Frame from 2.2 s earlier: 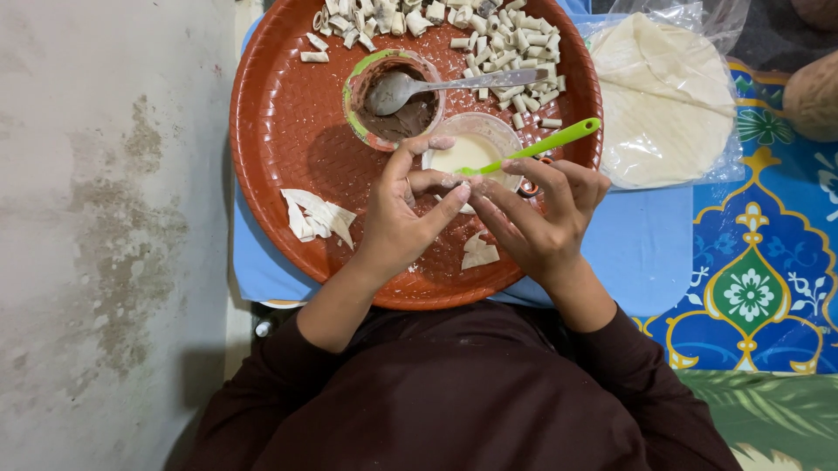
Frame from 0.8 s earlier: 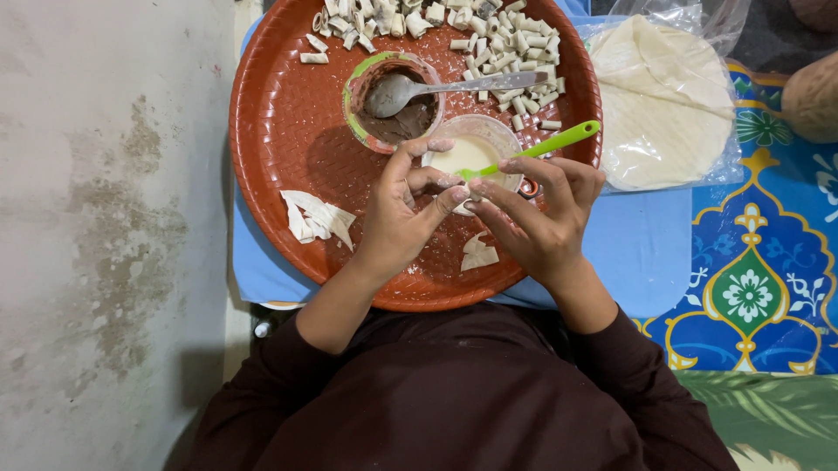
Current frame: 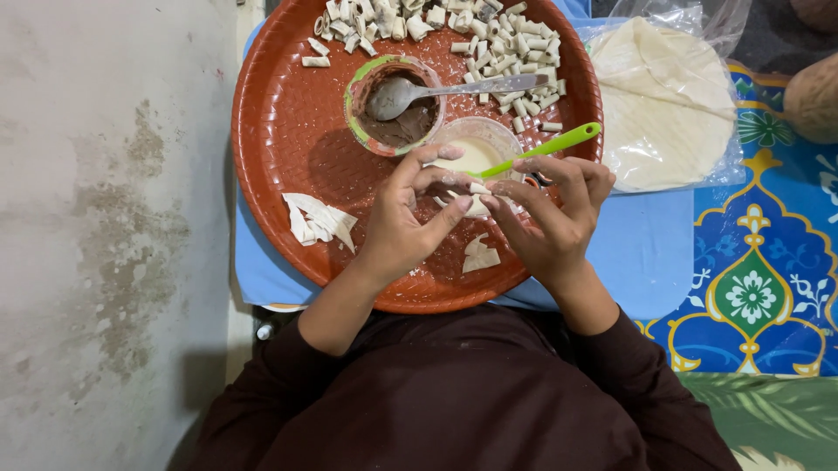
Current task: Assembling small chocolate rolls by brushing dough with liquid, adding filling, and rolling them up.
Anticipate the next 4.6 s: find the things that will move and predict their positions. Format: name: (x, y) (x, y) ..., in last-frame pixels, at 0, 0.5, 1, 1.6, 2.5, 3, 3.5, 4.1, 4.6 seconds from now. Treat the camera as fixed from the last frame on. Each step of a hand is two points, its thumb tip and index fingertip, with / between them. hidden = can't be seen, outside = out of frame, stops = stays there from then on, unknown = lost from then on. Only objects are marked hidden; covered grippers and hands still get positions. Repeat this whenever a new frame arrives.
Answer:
dough wrapper piece: (481, 254) (481, 254) (481, 254) (481, 254) (481, 254) (481, 254) (477, 253) (483, 236) (485, 220)
left hand: (472, 203)/(459, 157) (472, 197)/(471, 185) (470, 192)/(470, 185) (471, 198)/(471, 188) (456, 192)/(456, 172) (451, 194)/(449, 183) (377, 230)/(377, 197) (482, 240)/(477, 239) (470, 207)/(466, 208)
right hand: (485, 188)/(492, 186) (481, 189)/(489, 179) (480, 197)/(491, 174) (478, 198)/(485, 182) (562, 66)/(575, 66) (504, 257)/(491, 245) (492, 258)/(481, 248) (501, 240)/(504, 203) (494, 239)/(492, 210)

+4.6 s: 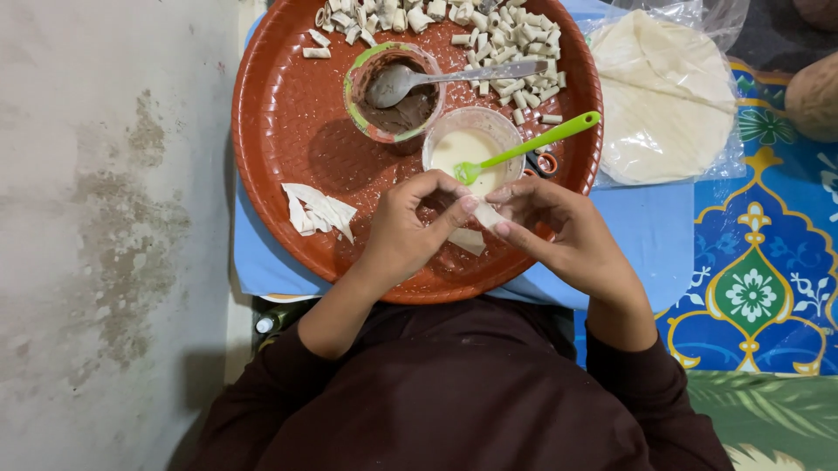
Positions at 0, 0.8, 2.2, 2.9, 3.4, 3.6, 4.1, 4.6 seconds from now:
dough wrapper piece: (487, 216) (470, 209) (436, 176) (441, 182) (437, 186) (437, 186) (446, 188) (444, 184)
metal spoon: (448, 77) (448, 77) (557, 94) (551, 168) (532, 179) (530, 178) (566, 146) (457, 98)
left hand: (472, 203)/(468, 203) (461, 229)/(464, 211) (433, 196)/(435, 165) (444, 201)/(433, 158) (441, 201)/(431, 155) (440, 205)/(431, 155) (442, 205)/(434, 161) (441, 210)/(443, 164)
right hand: (496, 236)/(494, 206) (484, 123)/(514, 88) (637, 67)/(623, 71) (622, 157)/(617, 162) (615, 171)/(606, 168) (611, 169)/(604, 163) (654, 138)/(649, 127) (486, 124)/(510, 71)

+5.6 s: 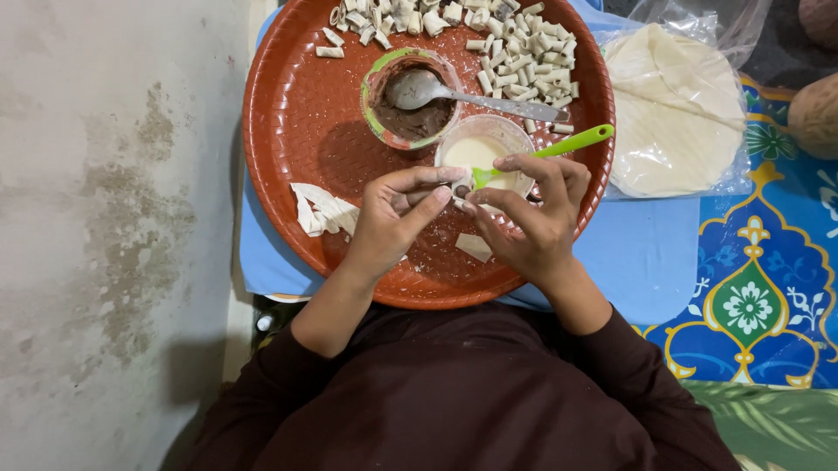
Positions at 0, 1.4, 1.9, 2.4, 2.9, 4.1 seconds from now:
left hand: (449, 196)/(456, 176) (449, 193)/(450, 171) (446, 192)/(450, 168) (443, 192)/(452, 174) (447, 195)/(456, 175) (449, 191)/(449, 156)

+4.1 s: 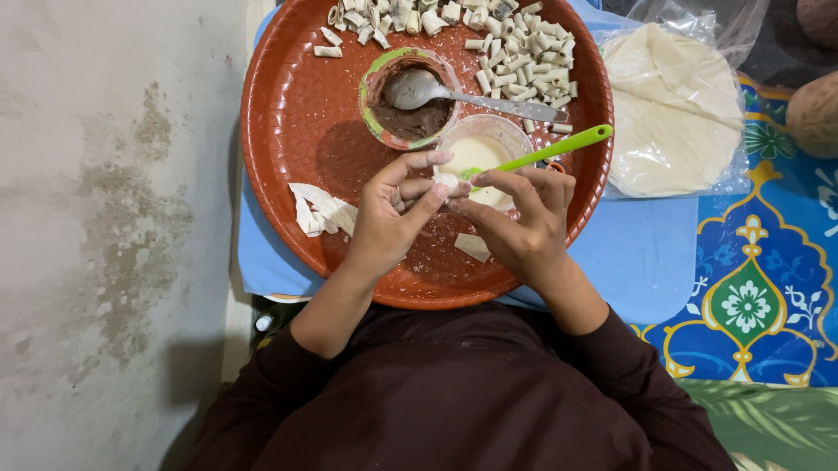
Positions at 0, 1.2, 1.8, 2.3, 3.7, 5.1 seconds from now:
left hand: (449, 190)/(449, 155) (446, 195)/(442, 155) (445, 197)/(446, 159) (445, 203)/(448, 157) (452, 206)/(450, 153) (453, 219)/(446, 150)
right hand: (462, 193)/(463, 205) (473, 194)/(477, 187) (462, 195)/(463, 203) (463, 194)/(467, 203) (456, 201)/(464, 198) (449, 223)/(446, 202)

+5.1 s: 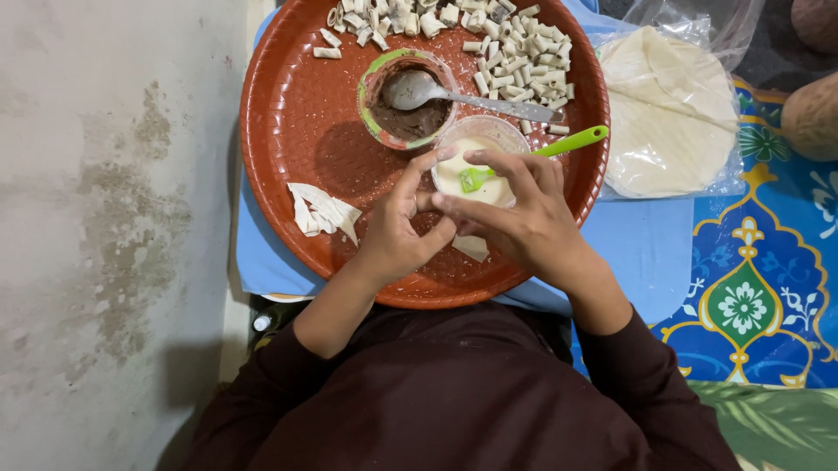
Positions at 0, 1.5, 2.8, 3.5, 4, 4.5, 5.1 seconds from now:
dough wrapper piece: (440, 188) (454, 204) (454, 184) (449, 183) (447, 180) (436, 179) (440, 177)
green silicone pastry brush: (538, 153) (538, 153) (538, 155) (524, 148) (538, 165) (542, 160) (563, 160)
left hand: (455, 219)/(447, 150) (461, 214)/(452, 215) (448, 197)/(450, 185) (447, 190)/(446, 184) (440, 189)/(442, 183) (435, 183)/(437, 181) (436, 187)/(436, 180)
right hand: (451, 223)/(447, 202) (459, 212)/(468, 198) (557, 147)/(645, 109) (532, 146)/(555, 102) (566, 146)/(556, 143) (597, 147)/(595, 142) (630, 145)/(626, 143)

